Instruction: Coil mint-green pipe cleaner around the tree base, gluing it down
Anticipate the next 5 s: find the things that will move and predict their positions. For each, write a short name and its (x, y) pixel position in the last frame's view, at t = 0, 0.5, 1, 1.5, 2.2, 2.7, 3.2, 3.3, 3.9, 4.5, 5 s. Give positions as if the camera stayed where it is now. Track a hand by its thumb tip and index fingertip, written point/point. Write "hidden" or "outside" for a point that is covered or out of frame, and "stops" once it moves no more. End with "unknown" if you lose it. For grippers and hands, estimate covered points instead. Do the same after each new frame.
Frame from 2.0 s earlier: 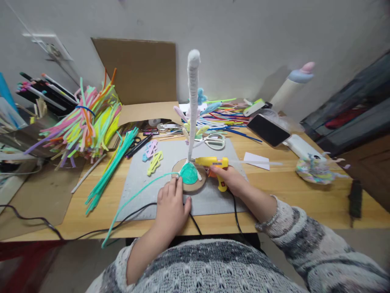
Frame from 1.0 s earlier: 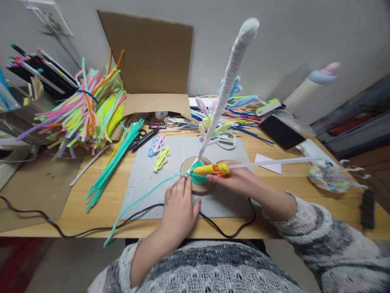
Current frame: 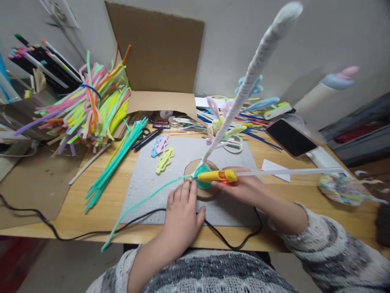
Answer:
yellow hot glue gun: (220, 176) (221, 174) (225, 175) (226, 180) (222, 178) (222, 173) (219, 172) (219, 172) (223, 167) (221, 169) (223, 165)
right hand: (212, 182)/(208, 177) (214, 181)/(215, 180) (216, 183)/(222, 186) (218, 186)/(224, 188) (216, 184)/(225, 185) (217, 179)/(221, 180) (213, 179)/(220, 179) (213, 179)/(219, 179) (216, 174)/(224, 177) (214, 174)/(220, 176) (216, 171)/(221, 172)

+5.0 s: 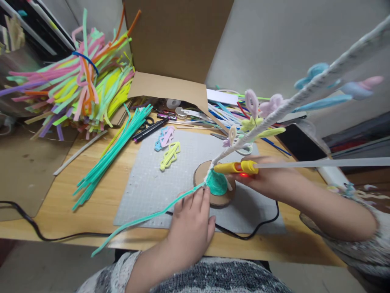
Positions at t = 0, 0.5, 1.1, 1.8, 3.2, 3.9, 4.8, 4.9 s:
yellow hot glue gun: (238, 168) (243, 165) (242, 165) (243, 164) (254, 167) (258, 169) (265, 170) (262, 172)
right hand: (230, 173)/(233, 175) (233, 171)/(231, 172) (232, 170)/(228, 170) (232, 170)/(231, 171) (239, 173)/(237, 175) (243, 174)/(238, 174) (249, 176)/(246, 178) (247, 176)/(243, 178)

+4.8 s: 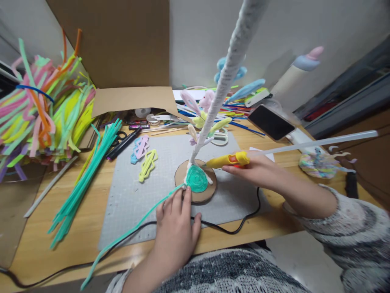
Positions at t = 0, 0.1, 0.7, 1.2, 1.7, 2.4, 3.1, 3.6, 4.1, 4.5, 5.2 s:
yellow hot glue gun: (232, 160) (229, 162) (234, 165) (236, 163) (236, 167) (236, 177) (253, 180) (245, 161) (251, 165) stops
mint-green pipe cleaner: (145, 217) (145, 217) (145, 217) (145, 217) (145, 217) (145, 217) (145, 217) (145, 217) outside (213, 244) (201, 227)
left hand: (193, 209)/(190, 188) (193, 209)/(190, 188) (194, 210)/(190, 189) (193, 209)/(190, 189) (194, 209)/(190, 188) (194, 209)/(190, 188) (193, 209)/(190, 188) (156, 237)/(154, 211) outside (188, 244)/(195, 220) (185, 199)/(186, 186)
right hand: (222, 168)/(222, 170) (221, 168)/(220, 170) (224, 172)/(228, 175) (225, 170)/(230, 175) (226, 174)/(228, 177) (227, 185)/(228, 188) (242, 185)/(246, 196) (245, 170)/(248, 174) (213, 214)/(200, 230) (206, 178)/(208, 183) (195, 163)/(194, 162)

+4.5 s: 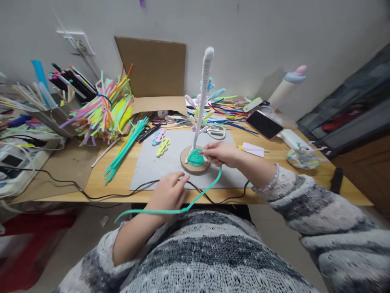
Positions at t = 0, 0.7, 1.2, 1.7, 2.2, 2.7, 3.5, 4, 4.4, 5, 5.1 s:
mint-green pipe cleaner: (202, 195) (196, 190) (195, 190) (193, 186) (191, 183) (190, 181) (181, 163) (175, 150) (172, 148) (176, 160) (177, 162)
left hand: (185, 188)/(190, 175) (186, 168)/(188, 160) (187, 168)/(188, 159) (189, 168)/(188, 160) (189, 161)/(190, 155) (188, 156)/(191, 150) (190, 152)/(193, 151) stops
right hand: (201, 152)/(202, 155) (196, 146)/(196, 147) (196, 147)/(194, 146) (197, 147)/(193, 146) stops

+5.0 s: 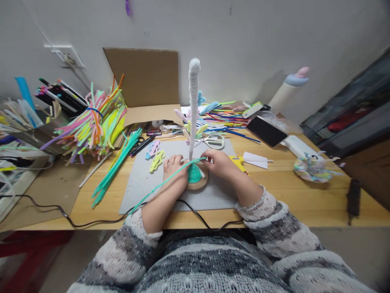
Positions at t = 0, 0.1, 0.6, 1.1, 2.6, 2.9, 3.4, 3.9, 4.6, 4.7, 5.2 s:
mint-green pipe cleaner: (171, 177) (172, 179) (172, 186) (172, 188) (176, 203) (174, 200) (173, 202) (172, 202) (172, 200) (172, 200) (171, 203)
left hand: (187, 166)/(191, 164) (187, 167)/(191, 164) (188, 168)/(191, 164) (189, 169)/(192, 164) (191, 173)/(197, 167) (190, 172)/(197, 166) (185, 172)/(193, 164) (195, 173)/(200, 167) (197, 174)/(202, 168) (196, 173)/(201, 167) (198, 177)/(203, 173)
right hand: (202, 162)/(199, 161) (204, 165)/(200, 164) (207, 174)/(199, 170) (204, 177)/(198, 173) (203, 182)/(200, 184) (202, 184)/(199, 184) (210, 189)/(202, 188) (209, 190)/(202, 188) (210, 192)/(201, 188) stops

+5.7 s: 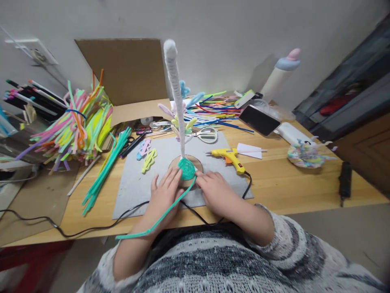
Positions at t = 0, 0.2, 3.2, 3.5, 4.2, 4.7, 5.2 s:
mint-green pipe cleaner: (168, 212) (163, 202) (172, 212) (173, 207) (175, 207) stops
left hand: (181, 190)/(184, 173) (163, 242)/(168, 229) unknown

